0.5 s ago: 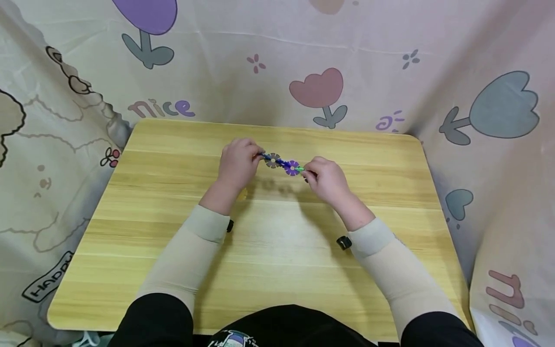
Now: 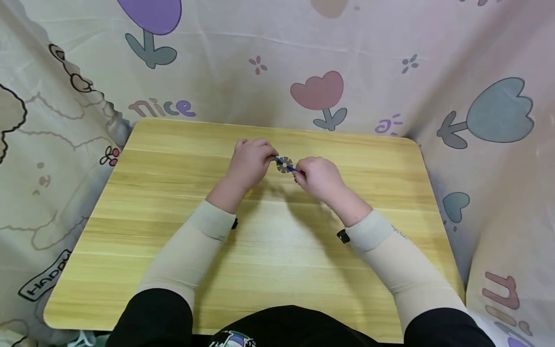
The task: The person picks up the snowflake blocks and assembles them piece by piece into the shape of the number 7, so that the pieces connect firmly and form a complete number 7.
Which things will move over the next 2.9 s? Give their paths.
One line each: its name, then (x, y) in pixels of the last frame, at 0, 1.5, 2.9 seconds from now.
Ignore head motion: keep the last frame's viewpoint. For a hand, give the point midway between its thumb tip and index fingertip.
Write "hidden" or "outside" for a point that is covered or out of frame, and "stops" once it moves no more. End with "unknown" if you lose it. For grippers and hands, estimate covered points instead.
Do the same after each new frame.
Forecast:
multicolored snowflake block assembly: (293, 170) (306, 180) (306, 203)
left hand: (270, 155) (273, 151) (278, 178)
right hand: (291, 175) (307, 188) (305, 209)

